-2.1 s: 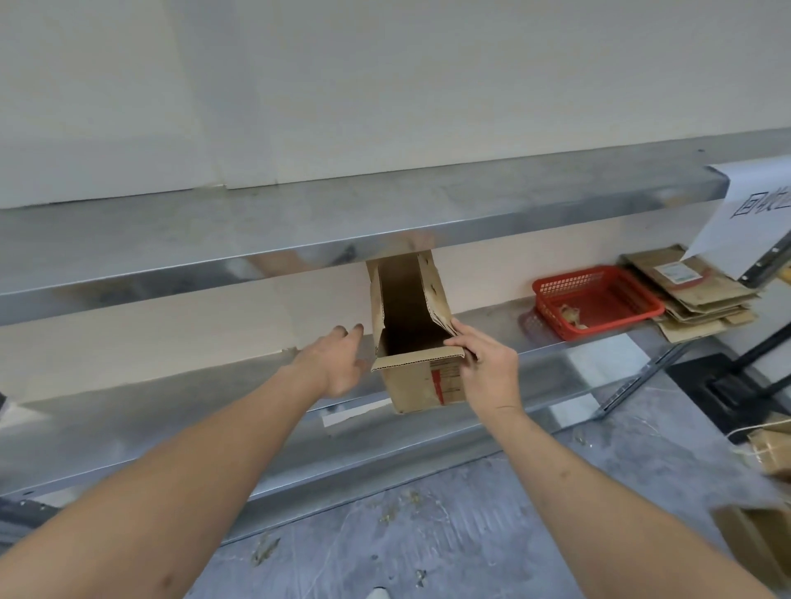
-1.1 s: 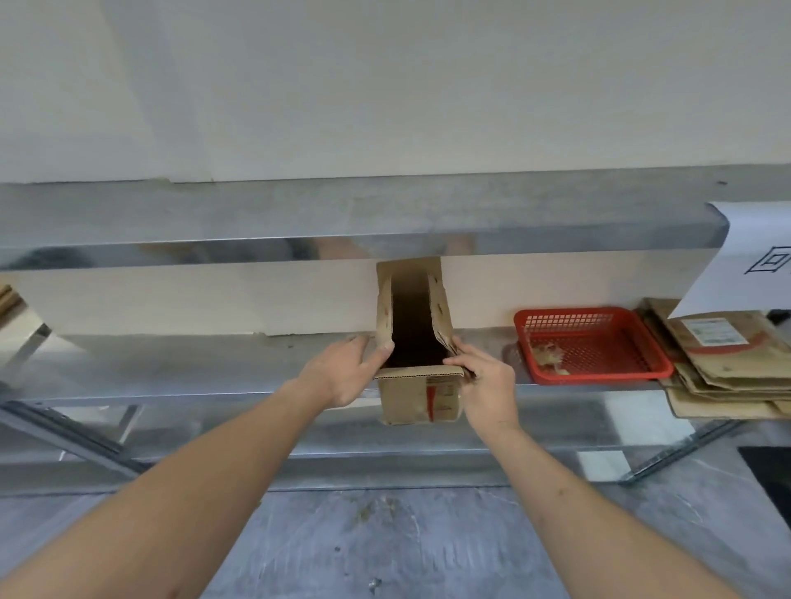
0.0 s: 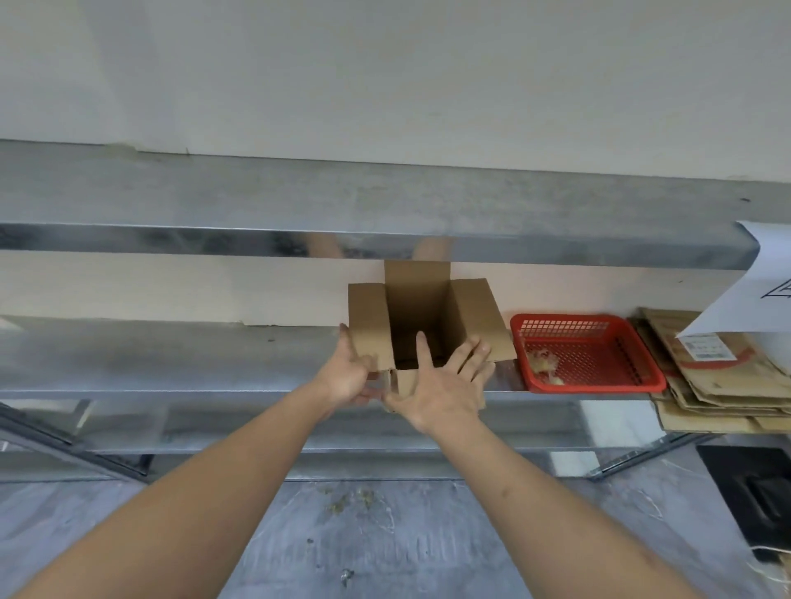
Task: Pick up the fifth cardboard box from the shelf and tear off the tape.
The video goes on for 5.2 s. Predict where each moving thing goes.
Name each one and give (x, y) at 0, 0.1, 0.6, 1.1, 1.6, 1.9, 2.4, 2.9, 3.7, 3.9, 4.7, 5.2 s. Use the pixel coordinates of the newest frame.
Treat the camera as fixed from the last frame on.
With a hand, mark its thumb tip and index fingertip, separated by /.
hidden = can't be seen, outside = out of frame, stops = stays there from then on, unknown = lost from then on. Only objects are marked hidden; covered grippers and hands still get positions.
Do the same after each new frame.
brown cardboard box: (425, 336) (423, 335) (389, 345) (345, 359) (391, 363) (403, 364) (409, 366) (379, 363) (367, 359) (365, 359) (366, 358) (377, 364)
left hand: (376, 356)/(349, 320) (369, 357)/(363, 335) (330, 352)/(327, 354) (324, 314)/(320, 280) (412, 345)/(407, 305) (422, 323)/(410, 297) (424, 335)/(410, 302) (411, 336)/(416, 314) (400, 324)/(405, 306) (398, 329)/(404, 307) (402, 327)/(407, 306) (412, 328)/(413, 307)
right hand: (380, 384)/(424, 333) (381, 370)/(417, 332) (386, 351)/(390, 372) (409, 366)/(383, 365) (434, 366)/(422, 378) (466, 363)/(460, 374) (460, 339)/(452, 341) (432, 315)/(430, 322) (410, 313)/(417, 332) (416, 319)/(417, 330) (437, 331)/(424, 325) (420, 323)/(427, 322)

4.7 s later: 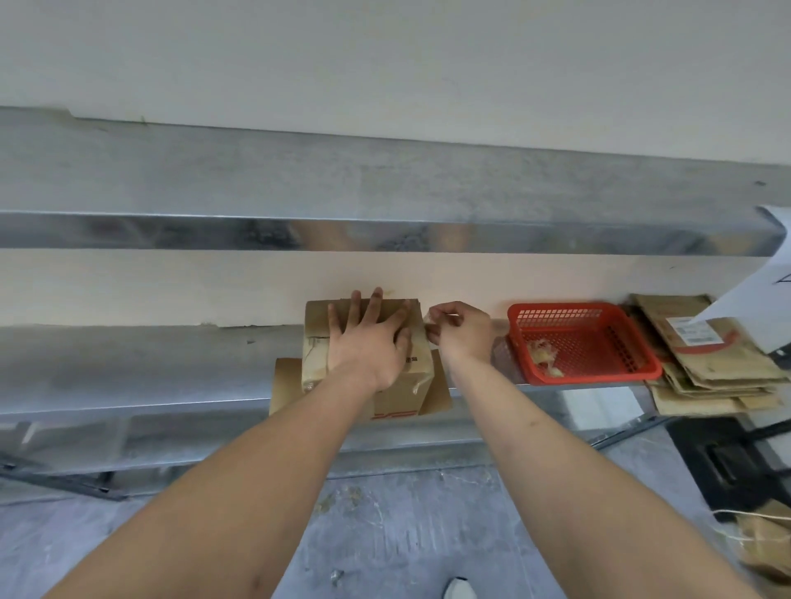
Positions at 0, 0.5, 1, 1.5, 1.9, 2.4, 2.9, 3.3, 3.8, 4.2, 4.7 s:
left hand: (406, 325)/(407, 301) (417, 326)/(415, 302) (414, 328)/(412, 302) (416, 328)/(413, 303) (414, 324)/(411, 300) (413, 324)/(410, 301) (430, 325)/(409, 300) (427, 315)/(407, 290) stops
right hand: (441, 327)/(428, 321) (424, 319)/(430, 317) (442, 328)/(455, 313) (425, 325)/(430, 325) (455, 334)/(452, 336) (438, 330)/(440, 333) (442, 334)/(439, 337) (450, 332)/(445, 334) (435, 313)/(441, 307) (446, 323)/(437, 319) (439, 325)/(437, 322)

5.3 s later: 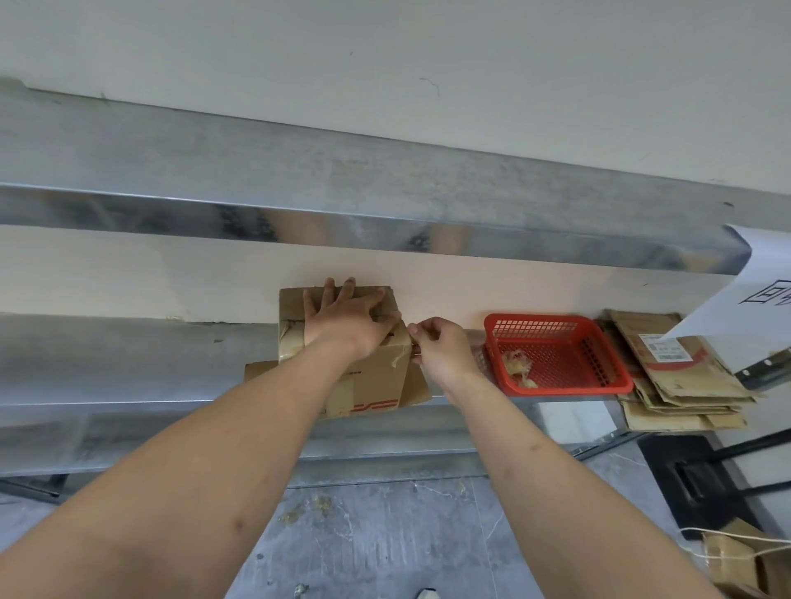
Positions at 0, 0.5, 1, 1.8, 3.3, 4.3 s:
brown cardboard box: (342, 353) (343, 354) (343, 354) (342, 351) (446, 353) (412, 381)
strip of clear tape: (404, 333) (410, 343) (402, 345) (411, 337) (523, 350) (527, 359)
left hand: (395, 310)/(381, 287) (396, 309)/(382, 287) (396, 310)/(381, 286) (394, 303)/(380, 285) (476, 350)/(464, 295) (453, 347)/(411, 305)
right hand: (410, 325)/(410, 338) (427, 336)/(426, 338) (409, 338)/(414, 334) (397, 345)/(408, 324) (530, 345)/(520, 339) (445, 331)/(444, 328)

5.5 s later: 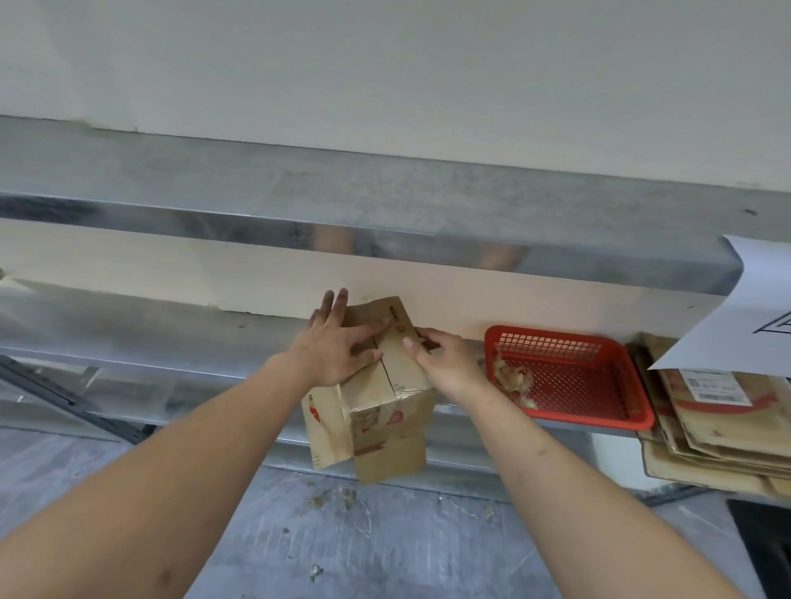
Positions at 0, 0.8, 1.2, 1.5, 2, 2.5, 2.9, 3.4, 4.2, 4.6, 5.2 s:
brown cardboard box: (371, 385) (369, 386) (373, 378) (360, 365) (377, 362) (375, 364) stops
left hand: (381, 349)/(383, 315) (360, 344)/(340, 313) (388, 348)/(400, 324) (371, 331)/(376, 304) (406, 325)/(404, 300) (407, 337)/(403, 309) (404, 335)/(402, 308) (405, 339)/(402, 310) (397, 340)/(399, 311) stops
right hand: (405, 337)/(407, 332) (420, 348)/(420, 339) (434, 328)/(426, 317) (426, 305)/(418, 295) (431, 331)/(436, 338) (425, 330)/(432, 340) (431, 343)/(431, 347) (416, 332)/(431, 326) (431, 344)/(422, 348) (436, 351)/(436, 352) (437, 352)/(434, 359)

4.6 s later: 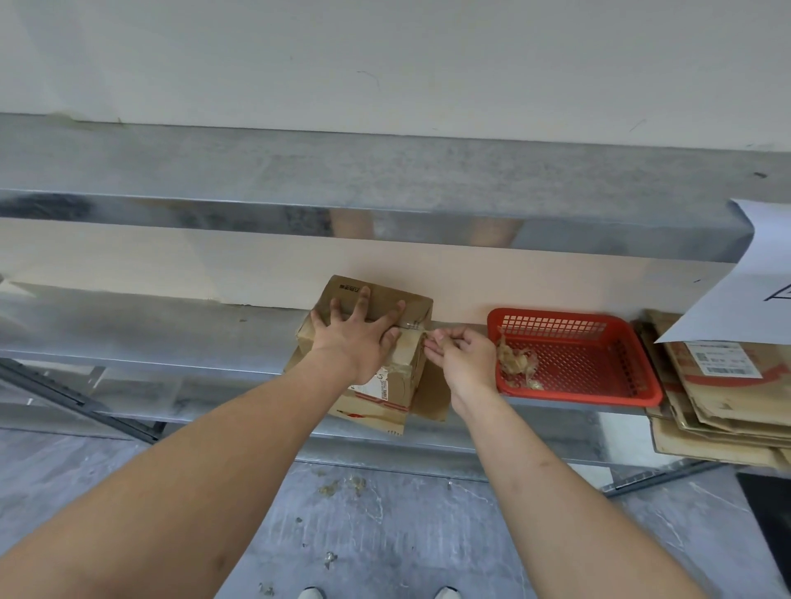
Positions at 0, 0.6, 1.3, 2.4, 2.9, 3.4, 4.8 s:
brown cardboard box: (368, 353) (372, 352) (369, 353) (360, 353) (380, 349) (388, 357) (386, 363)
strip of clear tape: (417, 329) (417, 337) (413, 339) (421, 334) (437, 327) (443, 330) (455, 340)
left hand: (395, 324)/(399, 297) (399, 321)/(402, 293) (398, 322)/(399, 294) (391, 349)/(406, 307) (415, 331)/(427, 305) stops
right hand: (438, 335)/(438, 335) (438, 336)/(436, 342) (418, 338)/(427, 341) (426, 344)/(434, 334) (447, 330)/(448, 324) (450, 333)/(455, 342) (468, 343)/(470, 345)

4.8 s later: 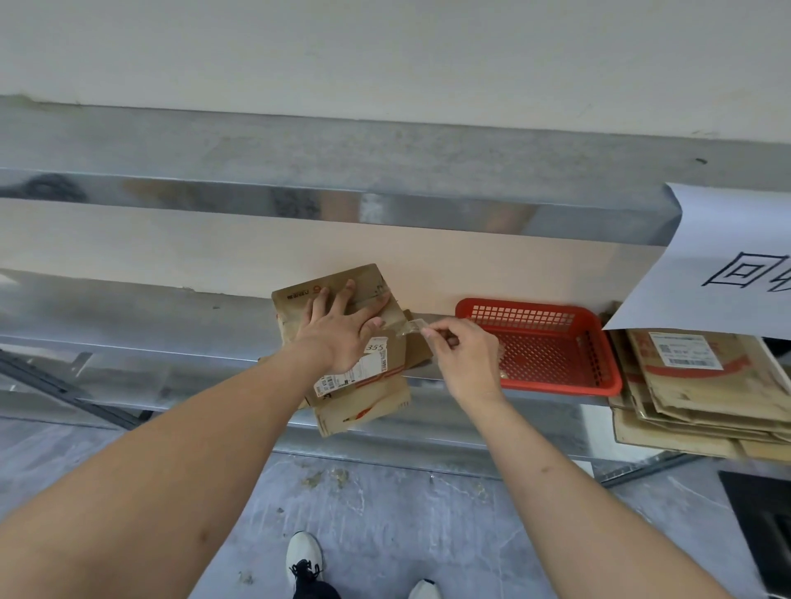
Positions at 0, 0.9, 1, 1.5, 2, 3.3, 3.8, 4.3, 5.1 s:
brown cardboard box: (344, 347) (336, 347) (335, 347) (339, 346) (364, 337) (368, 332) stops
strip of clear tape: (412, 326) (407, 320) (410, 320) (432, 324) (468, 336) hidden hidden hidden hidden
left hand: (378, 314)/(384, 290) (377, 314)/(383, 289) (377, 314)/(383, 289) (383, 314)/(390, 291) (407, 318)/(413, 296) (395, 317)/(397, 296) (389, 319)/(395, 303) (388, 316)/(390, 295) (387, 315)/(390, 292)
right hand: (424, 328)/(426, 331) (418, 325)/(421, 328) (414, 326)/(423, 330) (432, 325)/(429, 323) (480, 327)/(481, 322) (427, 311)/(423, 308) (431, 317)/(424, 317) (421, 330)/(418, 316) (420, 323)/(415, 323)

